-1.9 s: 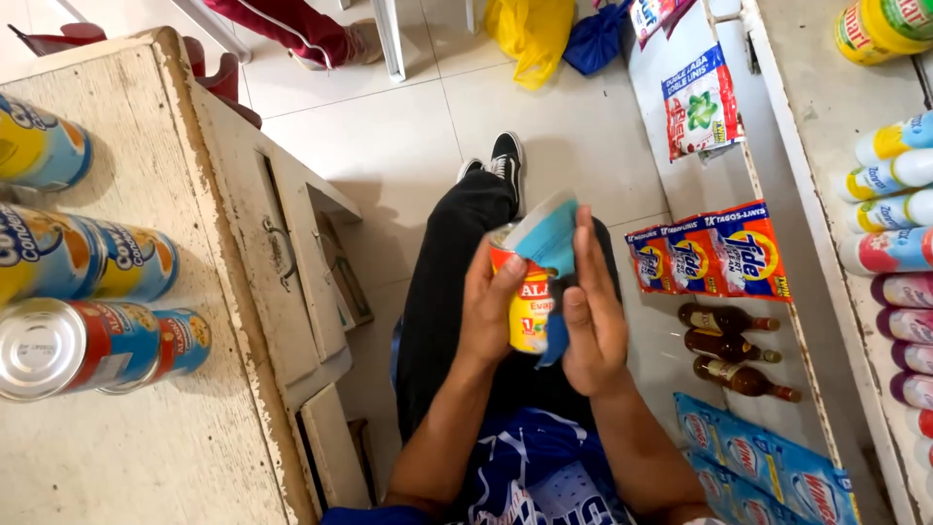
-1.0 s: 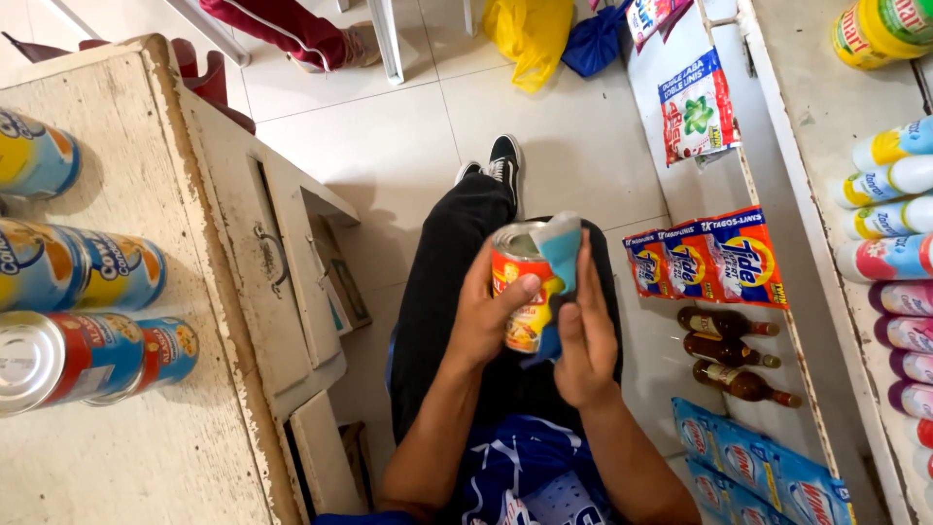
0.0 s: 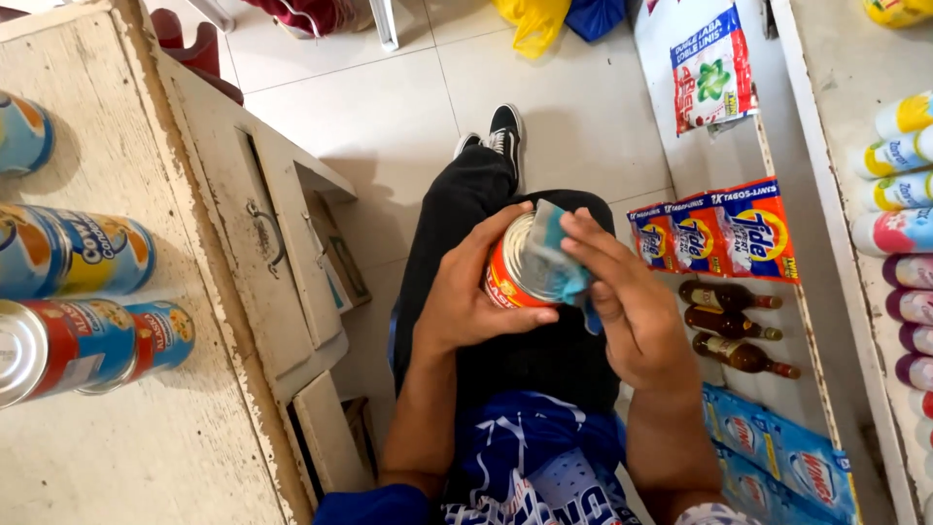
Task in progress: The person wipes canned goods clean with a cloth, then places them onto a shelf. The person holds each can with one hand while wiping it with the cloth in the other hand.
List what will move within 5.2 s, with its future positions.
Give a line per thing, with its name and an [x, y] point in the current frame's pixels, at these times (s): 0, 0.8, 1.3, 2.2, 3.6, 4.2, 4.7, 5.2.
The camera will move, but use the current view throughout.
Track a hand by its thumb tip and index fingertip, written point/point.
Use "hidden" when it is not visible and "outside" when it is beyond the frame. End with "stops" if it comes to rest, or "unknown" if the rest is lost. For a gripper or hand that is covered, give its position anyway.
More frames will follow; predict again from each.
red and yellow Alaska milk can: [522, 268] [523, 272] [527, 248] [487, 228] [457, 247] [505, 274] [511, 250] [518, 244]
blue and grey cloth: [557, 260] [562, 272] [562, 276] [501, 268] [498, 263] [501, 251] [516, 239] [509, 278]
left hand: [555, 319]/[522, 205] [558, 322]/[531, 217] [563, 278]/[522, 198] [467, 250]/[482, 172] [445, 251]/[448, 181] [466, 253]/[493, 202] [518, 247]/[505, 180] [534, 245]/[518, 176]
right hand: [596, 277]/[577, 235] [582, 297]/[563, 264] [606, 325]/[576, 297] [522, 336]/[521, 285] [497, 310]/[501, 255] [530, 304]/[531, 246] [518, 308]/[548, 244] [534, 285]/[557, 228]

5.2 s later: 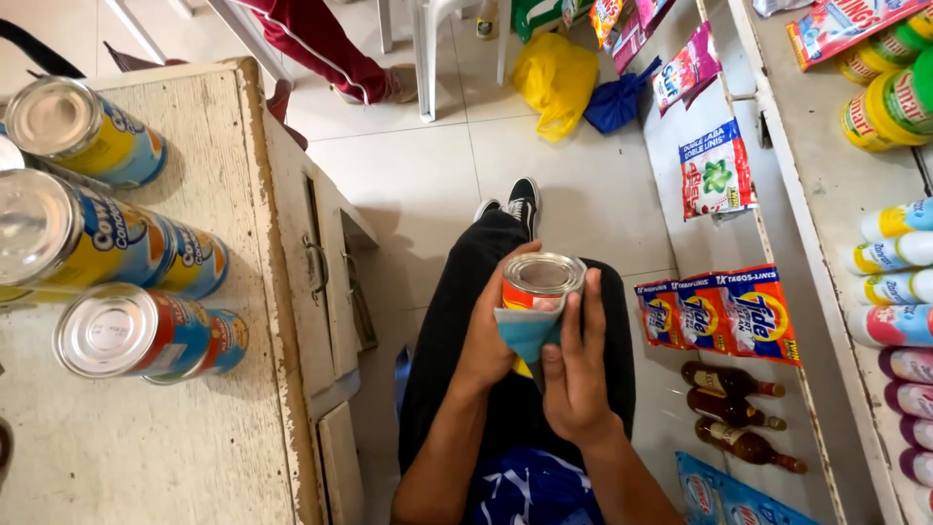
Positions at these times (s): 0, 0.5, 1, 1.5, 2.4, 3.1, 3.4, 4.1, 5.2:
red and yellow Alaska milk can: [538, 303] [537, 293] [563, 287] [559, 316] [554, 313] [577, 254] [645, 238] [735, 122] [744, 94]
blue and grey cloth: [529, 332] [548, 286] [583, 298] [569, 313] [563, 331] [593, 298] [667, 280] [755, 141] [750, 137]
left hand: [553, 304]/[540, 244] [547, 294]/[550, 223] [582, 309]/[572, 214] [561, 340]/[574, 235] [576, 359]/[569, 227] [564, 240]/[573, 210] [608, 206]/[620, 206] [736, 111]/[727, 99] [750, 54]/[744, 70]
right hand: [551, 341]/[575, 291] [574, 289]/[580, 229] [599, 317]/[622, 260] [588, 322]/[594, 258] [591, 314]/[586, 236] [624, 290]/[642, 235] [695, 257]/[702, 217] [788, 125]/[806, 106] [768, 130]/[802, 103]

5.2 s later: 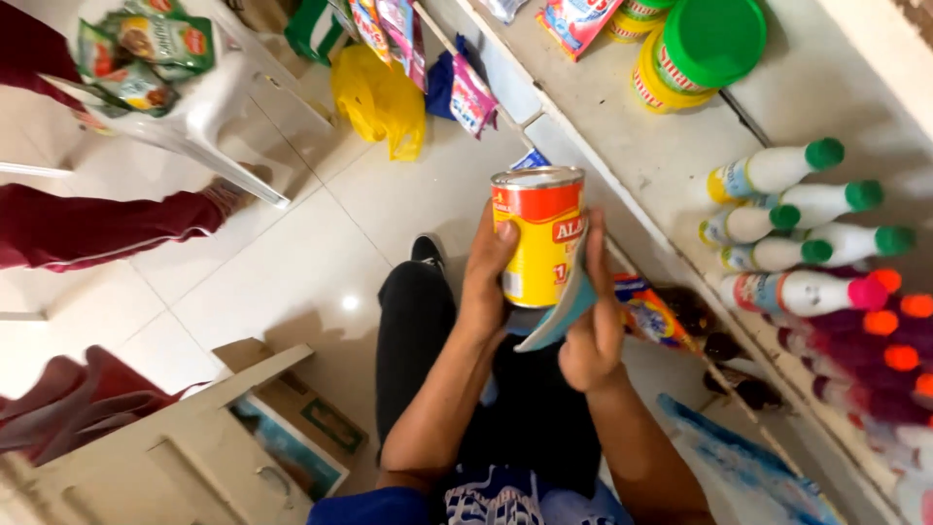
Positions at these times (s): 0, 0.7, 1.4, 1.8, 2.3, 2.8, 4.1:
red and yellow Alaska milk can: [538, 238] [516, 327] [630, 294] outside outside outside outside
blue and grey cloth: [564, 306] [546, 428] [651, 395] [663, 349] [676, 316] [684, 306] [677, 287]
left hand: [512, 224]/[530, 180] [502, 353]/[501, 275] [627, 360]/[614, 239] outside outside outside outside
right hand: [576, 295]/[600, 224] [560, 399]/[582, 309] [696, 382]/[711, 296] [694, 343]/[690, 288] [717, 306]/[701, 263] [717, 296]/[709, 255] [709, 283]/[700, 244]

